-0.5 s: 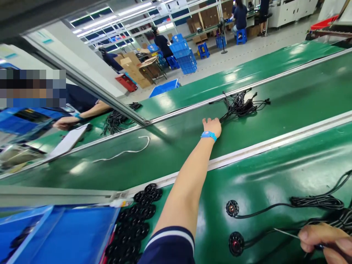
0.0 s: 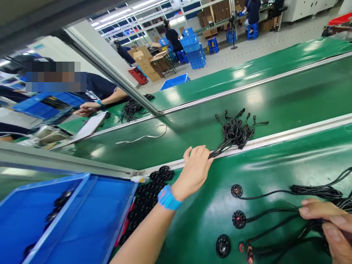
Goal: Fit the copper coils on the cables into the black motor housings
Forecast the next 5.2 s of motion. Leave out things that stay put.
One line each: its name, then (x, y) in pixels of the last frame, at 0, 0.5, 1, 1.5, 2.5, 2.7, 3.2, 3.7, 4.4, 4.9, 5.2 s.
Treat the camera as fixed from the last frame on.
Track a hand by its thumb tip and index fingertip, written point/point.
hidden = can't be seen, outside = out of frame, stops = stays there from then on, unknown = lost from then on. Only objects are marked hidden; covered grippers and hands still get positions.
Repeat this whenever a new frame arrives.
screwdriver with dark handle: hidden hidden (341, 233) outside (287, 226) (281, 254) (271, 247) (271, 245) (269, 235) (270, 246) (265, 237)
bundle of black cables with coils: (234, 134) (232, 145) (241, 137) (259, 154) (249, 157) stops
black cable with red coil: (242, 247) (242, 247) (242, 247) (242, 247) (246, 238) (244, 237) (242, 231) (243, 233) (242, 235) (243, 241) (244, 245)
left hand: (211, 157)/(213, 158) (230, 142)/(214, 131) (242, 141)/(238, 134) (253, 167)/(256, 149) (244, 244)/(245, 235) (244, 242)/(244, 234) (241, 234)/(241, 229) (242, 237)/(242, 231) (245, 240)/(243, 231) (247, 245)/(244, 236) (248, 250)/(245, 241)

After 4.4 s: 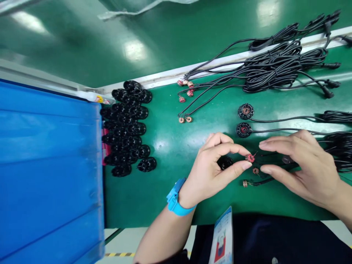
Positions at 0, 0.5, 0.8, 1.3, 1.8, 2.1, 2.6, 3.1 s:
screwdriver with dark handle: (287, 159) (292, 169) (288, 161) (292, 167) (305, 174) outside outside (317, 134)
round black motor housing: (225, 163) (225, 163) (225, 163) (225, 163) (225, 163) (223, 159) (240, 154) (245, 159)
black cable with red coil: (250, 158) (254, 165) (254, 169) (250, 175) (258, 172) outside (343, 146) (245, 162)
left hand: (251, 163)/(249, 155) (255, 167)/(252, 159) (256, 171)/(252, 163) (255, 178)/(250, 170) (255, 182)/(245, 165) (224, 168)/(227, 155) (239, 161)/(245, 148) (247, 165)/(255, 150)
right hand: (263, 166)/(264, 152) (266, 162)/(267, 165) (260, 175)/(262, 150) (259, 176)/(251, 164) (270, 170)/(265, 170) (346, 141)/(330, 147) (333, 143)/(327, 151) (264, 162)/(255, 159)

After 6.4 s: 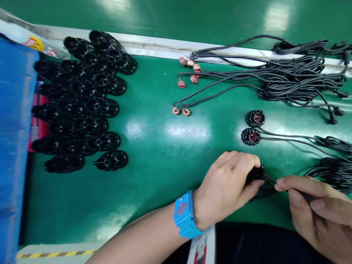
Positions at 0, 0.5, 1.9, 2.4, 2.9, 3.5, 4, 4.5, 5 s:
screwdriver with dark handle: (305, 196) (305, 197) (302, 194) (328, 203) outside (317, 219) (323, 222) (343, 209) outside
round black motor housing: (256, 174) hidden (256, 173) (254, 156) stops
black cable with red coil: (258, 174) hidden (258, 173) (256, 156) stops
black cable with red coil: (252, 187) (252, 187) (252, 187) (252, 187) (253, 179) (279, 201) (278, 201) (303, 196) outside
left hand: (259, 179)/(260, 169) (261, 179)/(266, 172) (257, 179)/(259, 167) (252, 180)/(254, 172) (248, 181)/(253, 175) (278, 208)/(264, 193) (276, 211)/(261, 181) (265, 200)/(257, 176) unknown
right hand: (292, 191)/(281, 188) (290, 191)/(279, 190) (281, 190)/(287, 210) unknown

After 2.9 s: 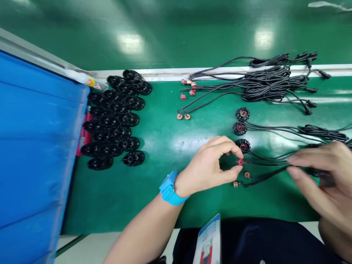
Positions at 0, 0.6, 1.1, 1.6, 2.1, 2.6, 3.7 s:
screwdriver with dark handle: (316, 172) (287, 182) (290, 183) (305, 171) (349, 134) hidden (302, 155)
black cable with red coil: (240, 162) (255, 170) (253, 170) (274, 165) outside hidden (246, 165)
round black motor housing: (134, 158) (134, 158) (134, 158) (134, 158) (134, 158) (208, 152) (240, 163)
left hand: (238, 167)/(241, 161) (256, 177)/(247, 169) (256, 180)/(242, 158) (247, 173)/(237, 153) unknown
right hand: (282, 170)/(284, 166) (260, 172)/(257, 166) (263, 171)/(259, 167) (277, 166)/(276, 165) outside unknown

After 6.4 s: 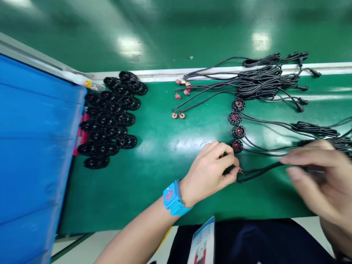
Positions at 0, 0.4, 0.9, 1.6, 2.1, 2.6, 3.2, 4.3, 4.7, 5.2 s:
screwdriver with dark handle: (313, 170) (288, 152) (285, 176) (291, 186) (292, 187) (292, 185) (291, 179) (297, 203) (323, 174) (288, 197)
black cable with copper coil: (239, 170) (240, 168) (254, 170) (254, 173) (254, 176) (255, 178) (254, 177) (260, 185) (260, 186) (254, 180)
left hand: (238, 167)/(239, 167) (235, 171)/(240, 167) (256, 180)/(247, 169) (257, 185)/(250, 167) (259, 185)/(253, 182) (260, 189)/(255, 176) (260, 187)/(254, 184) (263, 197)/(247, 179) (265, 202)/(260, 186) (256, 182)/(252, 179)
right hand: (274, 174)/(271, 167) (250, 173)/(246, 169) (263, 175)/(262, 171) (261, 174)/(259, 171) (262, 176)/(261, 175) (263, 180)/(264, 171) (264, 188)/(259, 173) (271, 183)/(264, 186) (287, 216)/(265, 200) (260, 179)/(259, 179)

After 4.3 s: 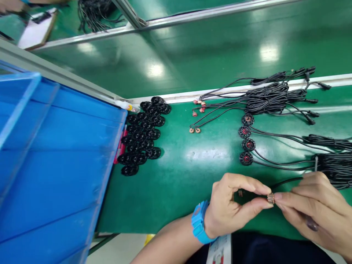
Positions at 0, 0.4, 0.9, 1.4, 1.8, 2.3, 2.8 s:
screwdriver with dark handle: (311, 219) (338, 190) (302, 213) (300, 202) (312, 192) (322, 186) (333, 180)
black cable with copper coil: (271, 198) (271, 199) (265, 192) (264, 190) (264, 186) stops
left hand: (274, 210)/(258, 191) (276, 215)/(271, 199) (266, 194)/(263, 191) (264, 197)/(261, 188) (265, 191)/(259, 185) (264, 186)/(260, 185) (264, 187)/(260, 185)
right hand: (284, 197)/(275, 199) (302, 233)/(278, 214) (272, 192)/(270, 192) (275, 193)/(270, 183) (283, 189)/(279, 179) unknown

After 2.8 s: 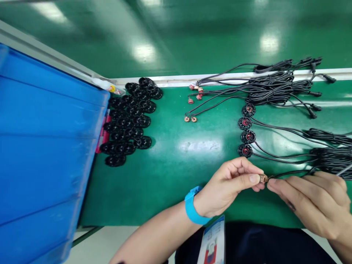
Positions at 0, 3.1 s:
screwdriver with dark handle: (338, 175) (335, 181)
left hand: (267, 180)/(261, 178) (270, 194)/(260, 182)
right hand: (279, 184)/(274, 189) (279, 191)/(276, 199)

